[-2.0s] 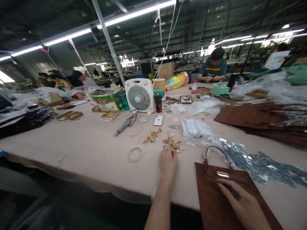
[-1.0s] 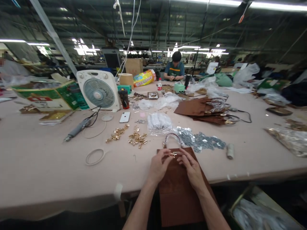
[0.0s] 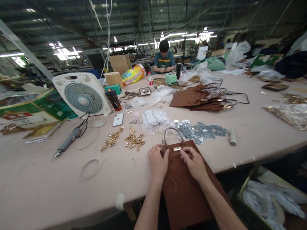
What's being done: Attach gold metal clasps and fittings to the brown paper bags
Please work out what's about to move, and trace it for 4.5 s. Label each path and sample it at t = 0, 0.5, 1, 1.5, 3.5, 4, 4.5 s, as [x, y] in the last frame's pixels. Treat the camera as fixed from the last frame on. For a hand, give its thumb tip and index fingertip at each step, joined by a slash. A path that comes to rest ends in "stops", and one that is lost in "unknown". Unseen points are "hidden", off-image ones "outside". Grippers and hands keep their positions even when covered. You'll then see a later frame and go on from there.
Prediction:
brown bag with handles and straps: [187, 184] [184, 180] [187, 179] [188, 181] hidden [193, 172] [192, 173]
small gold metal fitting: [181, 153] [171, 150] [167, 151] [167, 150] [165, 154] stops
left hand: [167, 150]/[165, 154] [160, 147]/[161, 144] unknown
right hand: [181, 151]/[182, 153] [172, 151]/[172, 150] [166, 152]/[168, 152] [166, 152]/[167, 150] unknown

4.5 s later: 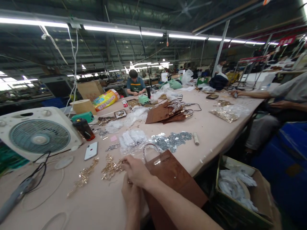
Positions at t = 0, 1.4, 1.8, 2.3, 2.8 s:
brown bag with handles and straps: [172, 182] [168, 194] [170, 191] stops
left hand: [137, 173]/[136, 173] [165, 155]/[168, 155] [159, 158]/[162, 152] [160, 154]/[158, 155] [160, 151]/[158, 154]
right hand: [122, 166]/[121, 163] [166, 158]/[167, 158] [166, 153]/[168, 154] stops

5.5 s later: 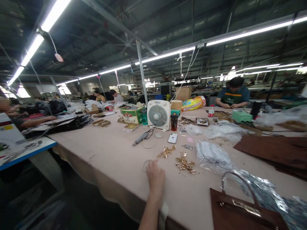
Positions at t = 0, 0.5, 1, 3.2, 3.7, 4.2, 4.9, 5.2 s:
thin white tape roll: [149, 167] [171, 167] [222, 192] hidden [156, 169] stops
small gold metal fitting: hidden hidden hidden hidden hidden hidden outside [289, 226]
left hand: [159, 170]/[158, 161] [173, 175]/[175, 170] [224, 206]/[231, 203] [163, 168]/[164, 157] [186, 164]/[186, 159] [195, 162]/[196, 163] [287, 224]/[290, 225] [284, 226]/[283, 221]

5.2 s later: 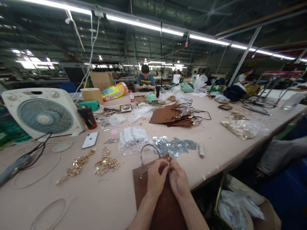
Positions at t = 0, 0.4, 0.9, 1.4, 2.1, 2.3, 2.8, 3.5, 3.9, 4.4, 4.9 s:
small gold metal fitting: [169, 164] [169, 163] [168, 163] [172, 164] [172, 166] stops
left hand: [168, 166]/[167, 163] [168, 167]/[168, 164] [167, 167]/[167, 164] [171, 169]/[169, 165] [174, 172]/[170, 168] [174, 172]/[170, 169] [172, 171]/[171, 169] [174, 171]/[172, 168] stops
right hand: [174, 162]/[172, 158] [172, 163]/[170, 159] [171, 163]/[170, 162] [180, 163]/[176, 161] [176, 168]/[171, 166] [176, 168]/[171, 168] [176, 166]/[172, 167] [179, 166]/[173, 163] [177, 169]/[175, 171] [181, 166]/[174, 166] [174, 172]/[172, 166]

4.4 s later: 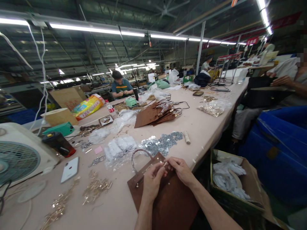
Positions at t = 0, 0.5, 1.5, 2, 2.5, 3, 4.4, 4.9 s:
small gold metal fitting: [166, 164] [163, 164] [164, 165] [163, 165] [163, 163] [165, 165] [163, 165] [160, 170]
right hand: [170, 160]/[164, 163] [165, 168]/[163, 163] [166, 166]/[165, 164] [166, 167]/[163, 164] [166, 168]/[165, 165] [167, 166]/[167, 168] [166, 166]/[164, 169] [168, 165]/[165, 166]

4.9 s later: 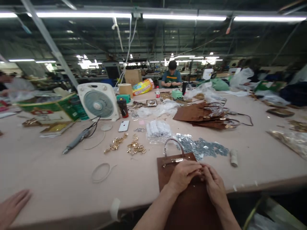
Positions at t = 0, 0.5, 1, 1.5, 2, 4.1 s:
small gold metal fitting: [193, 167] [188, 169] [183, 171] [181, 159] [178, 161] [182, 159]
left hand: [201, 173]/[203, 167] [199, 176]/[202, 165] [167, 168]/[165, 158] [164, 158]/[164, 157] [158, 151]/[160, 152] [166, 157]/[174, 157]
right hand: [203, 168]/[198, 167] [200, 173]/[197, 166] [181, 174]/[180, 170] [180, 162]/[180, 157] [181, 164]/[181, 160] [186, 161]/[182, 156]

